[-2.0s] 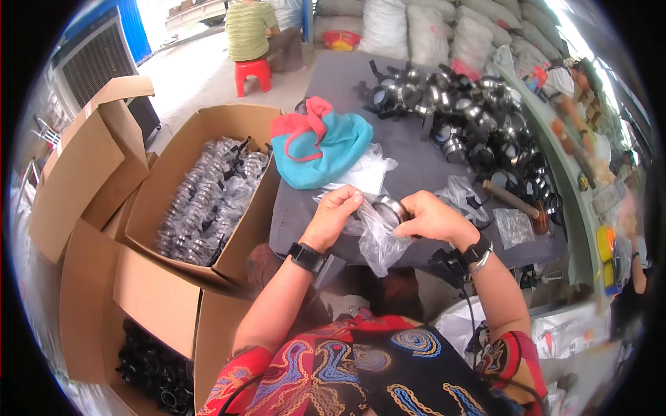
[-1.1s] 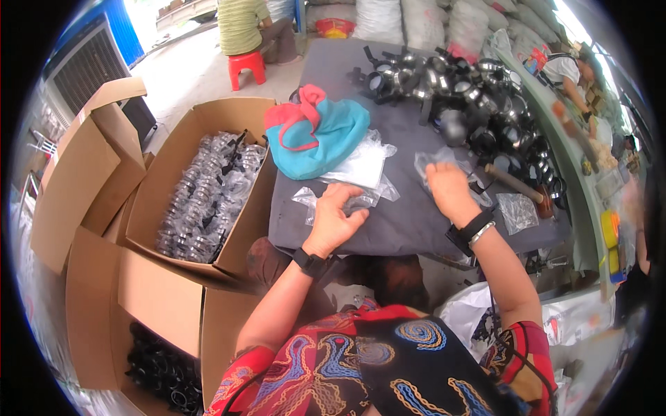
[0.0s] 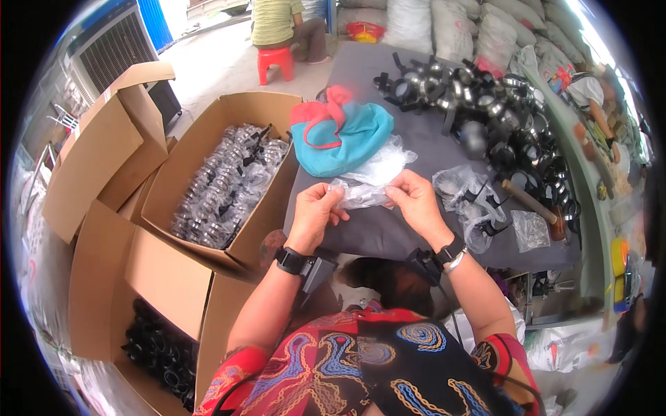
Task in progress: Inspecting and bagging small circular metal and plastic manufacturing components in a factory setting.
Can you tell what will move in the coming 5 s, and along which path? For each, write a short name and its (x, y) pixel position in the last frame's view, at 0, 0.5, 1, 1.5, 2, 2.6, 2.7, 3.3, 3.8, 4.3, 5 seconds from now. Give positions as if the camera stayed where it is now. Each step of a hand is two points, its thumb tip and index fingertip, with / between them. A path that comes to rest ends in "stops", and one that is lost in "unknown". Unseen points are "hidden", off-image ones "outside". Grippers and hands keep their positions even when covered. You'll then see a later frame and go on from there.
clear plastic bag: (361, 194) (376, 204) (384, 198) (381, 217) (389, 206) (385, 212) (387, 212) (386, 228) (384, 229) (394, 220) (387, 225)
left hand: (339, 187)/(342, 193) (359, 204)/(352, 208) (376, 221)/(372, 218) (387, 209)/(387, 214) (393, 207)/(394, 213) (378, 207)/(379, 213) (382, 208)/(380, 214) (355, 191)/(358, 200) (359, 197)/(357, 201) (354, 218)/(362, 213) (374, 225)/(364, 230)
right hand: (387, 190)/(390, 191) (396, 199)/(396, 204) (385, 190)/(389, 202) (383, 192)/(389, 209) (391, 183)/(394, 205) (395, 187)/(396, 203) (389, 196)/(390, 207) (421, 192)/(411, 205) (416, 211)/(417, 217) (432, 195)/(431, 201) (468, 381)/(419, 389)

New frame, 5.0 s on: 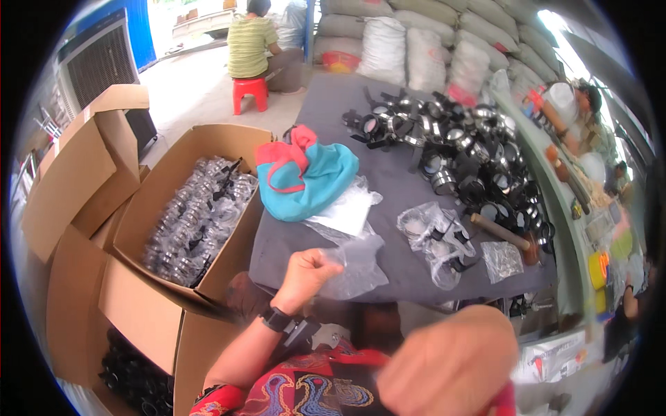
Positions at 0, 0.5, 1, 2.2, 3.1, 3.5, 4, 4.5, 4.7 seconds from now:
clear plastic bag: (354, 267) (364, 278) (371, 271) (358, 267) (356, 248) (365, 286) (370, 260) (420, 231) (409, 250)
round steel and black lid: (353, 121) (353, 121) (358, 117) (381, 184) (413, 200) (388, 258) (380, 265) (424, 237) (412, 251)
left hand: (341, 267)/(330, 272) (350, 277)/(335, 280) (350, 283)/(337, 283) (337, 272)/(340, 275) (353, 249)/(348, 251) (371, 272)/(376, 259) (400, 292)/(395, 289) (368, 217)/(366, 219) (371, 191)/(358, 193)
right hand: outside (382, 132)/(383, 147) (361, 121)/(360, 121) (386, 194)/(389, 191) (408, 227)/(405, 207) (388, 289)/(382, 268) (385, 289)/(391, 265) (432, 251)/(433, 246) (421, 261)/(422, 247)

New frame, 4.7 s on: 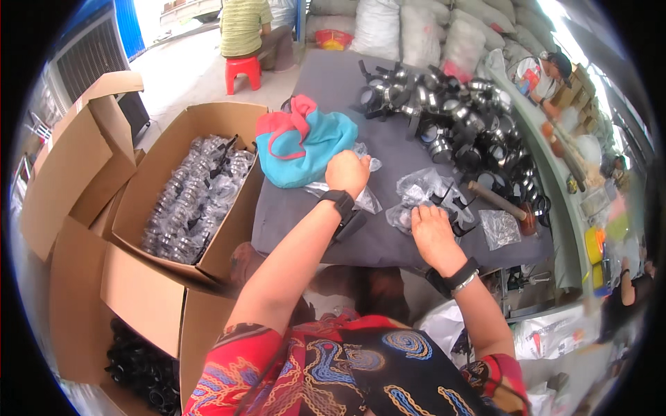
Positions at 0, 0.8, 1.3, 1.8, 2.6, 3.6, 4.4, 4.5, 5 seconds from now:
clear plastic bag: (364, 162) (366, 215) (369, 214) (370, 213) (381, 194) (378, 237) (372, 247) (384, 245) (380, 267)
round steel and black lid: (368, 97) (368, 97) (367, 100) (365, 88) (368, 239) (390, 247) (414, 252) (423, 252) (401, 253)
left hand: (366, 158)/(353, 161) (348, 228)/(343, 231) (352, 235)/(344, 236) (353, 223)/(345, 227) (363, 203)/(365, 207) (373, 211)/(371, 217) (367, 215)/(363, 218) (377, 215)/(371, 222) (385, 221)/(377, 241)
right hand: (419, 226)/(419, 213) (378, 119)/(377, 115) (360, 103)/(362, 103) (371, 112)/(372, 107) (372, 262)/(375, 250) (393, 275)/(390, 266) (408, 283)/(406, 258) (411, 280)/(410, 251) (396, 280)/(395, 265)

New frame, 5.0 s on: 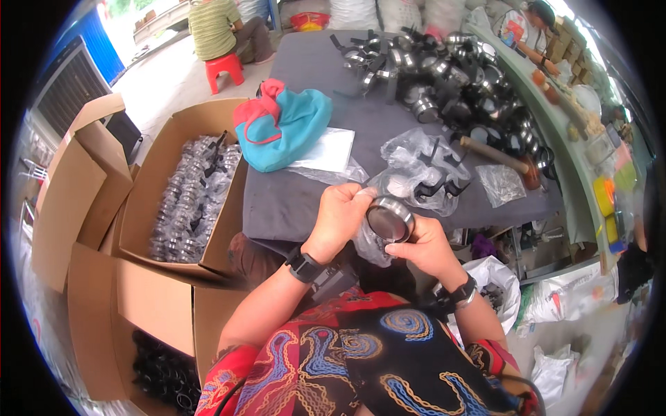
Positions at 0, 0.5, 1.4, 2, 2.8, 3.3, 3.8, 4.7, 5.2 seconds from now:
teal and pink cloth bag: (281, 126) (281, 126) (281, 126) (280, 122) (268, 113) (280, 123) stops
clear plastic bag: (371, 237) (396, 207) (409, 169) hidden hidden hidden hidden hidden hidden
round steel and black lid: (389, 219) (401, 196) (413, 170) hidden hidden hidden hidden hidden hidden
round steel and black lid: hidden hidden hidden hidden hidden hidden (361, 82) (363, 113) (362, 110)
left hand: (370, 189)/(364, 210) (411, 271)/(390, 270) (333, 173)/(328, 168) (298, 152)/(282, 142) (278, 143)/(274, 142) (284, 157)/(288, 148) (350, 169)/(334, 162) (339, 161)/(331, 164) (334, 156)/(330, 156)
right hand: (389, 249)/(386, 233) (395, 222)/(395, 197) (428, 174)/(426, 167) (344, 143)/(337, 133) (334, 129)/(339, 127) (331, 132)/(340, 126) (355, 91)/(361, 79) (375, 119)/(375, 117) (374, 121)/(372, 117)

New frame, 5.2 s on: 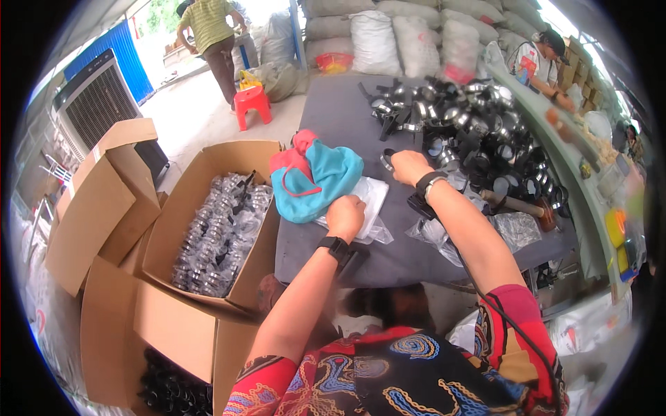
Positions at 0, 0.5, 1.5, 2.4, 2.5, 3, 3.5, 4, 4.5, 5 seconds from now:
round steel and black lid: (390, 161) (379, 191) (401, 238) (424, 222) (424, 222) hidden hidden hidden hidden hidden
clear plastic bag: (365, 196) (364, 201) (401, 233) (422, 224) (422, 224) hidden hidden hidden hidden hidden
round steel and black lid: hidden hidden (441, 151) (441, 151) (433, 143) (425, 138) (380, 190) (424, 166) (445, 191) (442, 189)
clear plastic bag: hidden hidden hidden (366, 195) (365, 193) (379, 195) (375, 195) (421, 167) (444, 194) (444, 188)
round steel and black lid: hidden hidden hidden hidden hidden hidden hidden hidden (437, 149) (409, 131)
left hand: (363, 207)/(360, 206) (359, 201)/(354, 203) (395, 228)/(394, 231) (364, 212)/(358, 214) (359, 209)/(358, 211) (363, 206)/(357, 205) (364, 210)/(359, 205) (361, 205)/(355, 206) (359, 206)/(358, 209) (364, 212)/(359, 212)
right hand: (402, 172)/(399, 168) (376, 209)/(377, 206) (398, 259)/(400, 242) (450, 177)/(449, 175) (429, 152)/(432, 144) (418, 121)/(420, 125) (386, 200)/(374, 179) (425, 158)/(432, 155) (459, 205)/(443, 191) (406, 143)/(411, 129)

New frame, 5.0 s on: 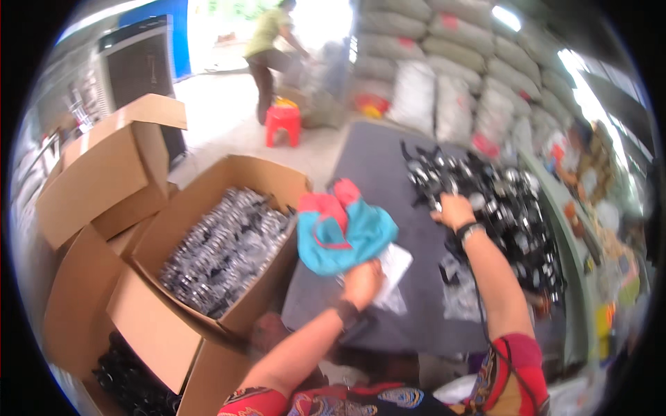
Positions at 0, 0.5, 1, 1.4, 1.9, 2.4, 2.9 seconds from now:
round steel and black lid: (441, 205) (463, 199) (433, 269) (416, 317) (423, 308) (425, 313) (443, 316)
clear plastic bag: hidden hidden (386, 264) (391, 262) (395, 278) (419, 304) (436, 318)
left hand: (381, 275)/(376, 274) (382, 271)/(381, 270) (378, 267)/(373, 266) (386, 269)/(377, 267) (412, 305)/(418, 302) (426, 325)/(422, 325) (400, 286)/(391, 281)
right hand: (435, 216)/(443, 203) (458, 200)/(459, 196) (444, 282)/(456, 251) (417, 334)/(427, 327) (421, 330)/(420, 316) (413, 334)/(422, 320) (441, 314)/(442, 311)

